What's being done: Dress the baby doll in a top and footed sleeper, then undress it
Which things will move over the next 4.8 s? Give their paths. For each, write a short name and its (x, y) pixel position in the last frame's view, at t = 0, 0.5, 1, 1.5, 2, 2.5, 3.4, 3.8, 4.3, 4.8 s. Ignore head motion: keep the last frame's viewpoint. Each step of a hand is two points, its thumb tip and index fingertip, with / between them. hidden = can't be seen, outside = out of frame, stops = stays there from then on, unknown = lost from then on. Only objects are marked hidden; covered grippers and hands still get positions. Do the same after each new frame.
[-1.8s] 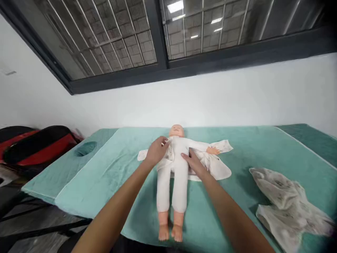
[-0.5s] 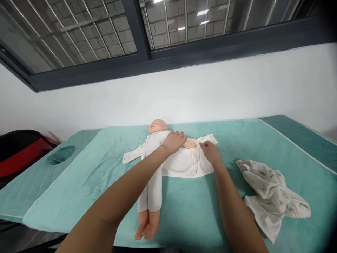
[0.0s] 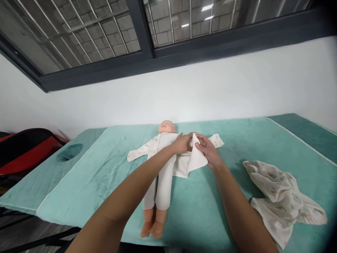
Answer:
baby doll: (164, 151) (165, 153) (163, 160) stops
white printed baby top: (191, 159) (171, 157) (168, 150) (154, 162) hidden hidden hidden hidden hidden hidden
left hand: (194, 148)/(197, 136) (192, 140)/(195, 136) (165, 133)/(164, 135) (153, 181)/(149, 183) (152, 169)/(152, 168) (152, 184)/(157, 181) unknown
right hand: (195, 143)/(194, 136) (185, 154)/(183, 142) (174, 179)/(163, 165) (178, 157)/(181, 164) (183, 166)/(182, 164) (243, 205)/(246, 199) unknown

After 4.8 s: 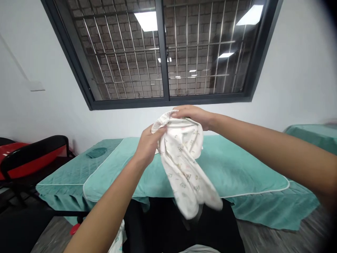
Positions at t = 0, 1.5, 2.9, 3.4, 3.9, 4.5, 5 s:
baby doll: (175, 150) (175, 150) (180, 144) (180, 142) (178, 140) (180, 137) (180, 137)
white printed sleeper pants: (183, 160) (179, 186) (186, 166) (184, 162) (181, 156) (183, 159) (181, 160)
left hand: (169, 126)/(170, 125) (181, 173)/(181, 174) (181, 153)/(180, 156) (181, 146)/(179, 151) (176, 138)/(176, 139) (179, 148)/(181, 147) (178, 146)/(178, 147)
right hand: (171, 120)/(173, 121) (185, 171)/(184, 173) (192, 152)/(187, 157) (188, 149)/(186, 151) (189, 150)/(186, 149) (187, 149)/(186, 148) (178, 141)/(176, 143)

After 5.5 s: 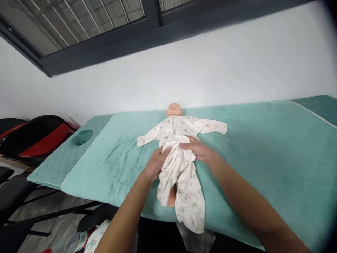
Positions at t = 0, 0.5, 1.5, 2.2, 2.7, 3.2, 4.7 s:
white printed baby top: (181, 126) (181, 126) (181, 126) (180, 132) (199, 137) (209, 134) (209, 134)
white printed sleeper pants: (182, 177) (181, 182) (179, 192) (177, 194) (177, 194) (177, 193) (178, 169)
left hand: (174, 150)/(176, 151) (167, 158)/(169, 153) (155, 176)/(159, 173) (164, 147)/(165, 148) (158, 146)/(156, 147) (158, 163)/(159, 162) (186, 206)/(185, 197)
right hand: (178, 147)/(172, 144) (174, 157)/(169, 156) (168, 182)/(169, 171) (182, 140)/(183, 142) (218, 131)/(219, 134) (174, 163)/(178, 164) (181, 137)/(181, 136)

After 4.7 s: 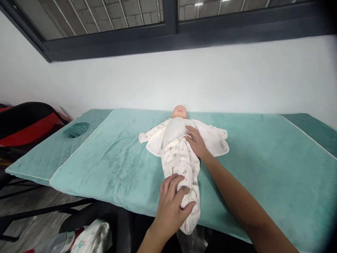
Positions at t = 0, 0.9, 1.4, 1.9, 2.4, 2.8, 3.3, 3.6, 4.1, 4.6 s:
baby doll: (179, 135) (179, 135) (179, 135) (179, 135) (179, 135) (179, 135) (175, 130) (177, 129) (176, 130) (176, 126)
white printed sleeper pants: (181, 169) (182, 179) (180, 181) (180, 179) (179, 176) (177, 172) (176, 170) (177, 170) (177, 172) (177, 168)
left hand: (191, 203)/(190, 194) (177, 192)/(172, 183) (168, 193)/(165, 192) (159, 153)/(157, 148) (165, 136)/(164, 138) (164, 135)/(164, 138) (160, 147)/(161, 144) (164, 142)/(161, 141) (161, 137)/(163, 135) (165, 127)/(163, 130)
right hand: (187, 137)/(186, 137) (188, 137)/(188, 139) (188, 137)/(188, 138) (189, 136)/(188, 137) (187, 135)/(187, 137) (187, 132)/(190, 135) (189, 147)/(190, 144) (189, 140)/(194, 140) (189, 138)/(191, 135) (186, 130)/(191, 132)

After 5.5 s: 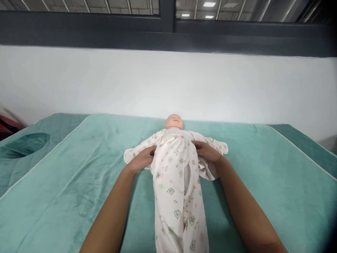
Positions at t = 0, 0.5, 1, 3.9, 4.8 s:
baby doll: (175, 135) (174, 132) (174, 134) (173, 133) (169, 137)
white printed sleeper pants: (177, 188) (178, 189) (176, 191) (172, 186) (169, 188)
left hand: (159, 160)/(164, 155) (163, 151)/(159, 150) (156, 145)/(158, 142) (157, 145)/(157, 142) (150, 149)/(150, 144)
right hand: (191, 154)/(190, 150) (189, 146)/(195, 146) (189, 149)/(187, 146) (189, 144)/(186, 143) (165, 130)/(167, 129)

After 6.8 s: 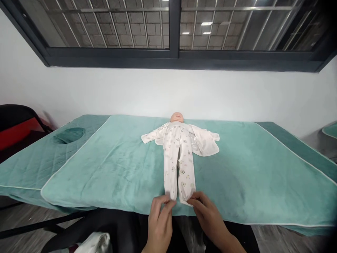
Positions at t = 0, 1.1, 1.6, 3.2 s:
left hand: (168, 207)/(177, 202) (166, 138)/(166, 139) (168, 142)/(167, 137) (172, 152)/(175, 147)
right hand: (196, 206)/(186, 203) (191, 134)/(189, 135) (190, 131)/(186, 130) unknown

